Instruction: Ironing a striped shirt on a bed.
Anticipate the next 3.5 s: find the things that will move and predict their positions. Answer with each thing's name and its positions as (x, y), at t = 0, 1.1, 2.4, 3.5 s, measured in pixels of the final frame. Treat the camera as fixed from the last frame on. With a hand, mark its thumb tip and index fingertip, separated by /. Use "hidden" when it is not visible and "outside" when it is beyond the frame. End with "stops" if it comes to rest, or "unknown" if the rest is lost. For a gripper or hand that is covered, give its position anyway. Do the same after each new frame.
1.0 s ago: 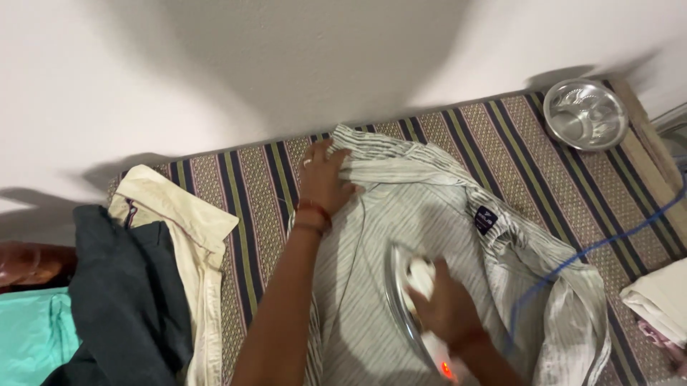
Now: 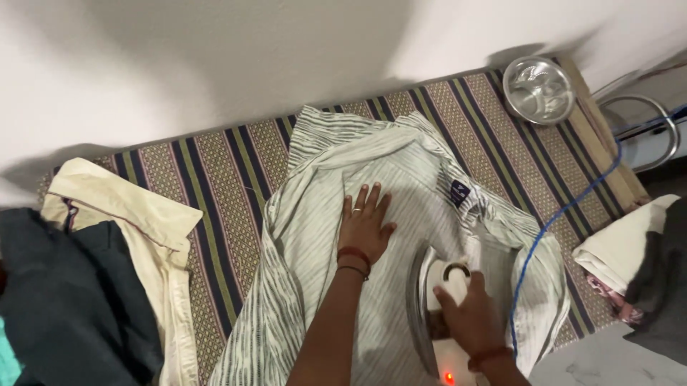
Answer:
white and chrome electric iron: (447, 316) (465, 264) (568, 151) (574, 188)
grey and white striped shirt: (381, 268) (357, 279) (357, 279) (353, 273)
left hand: (393, 223)/(386, 193) (381, 274)/(369, 249) (454, 270)/(427, 246) (454, 267)/(425, 245)
right hand: (436, 287)/(464, 276) (449, 240)/(453, 219) (591, 163)/(612, 145) (524, 225)/(530, 234)

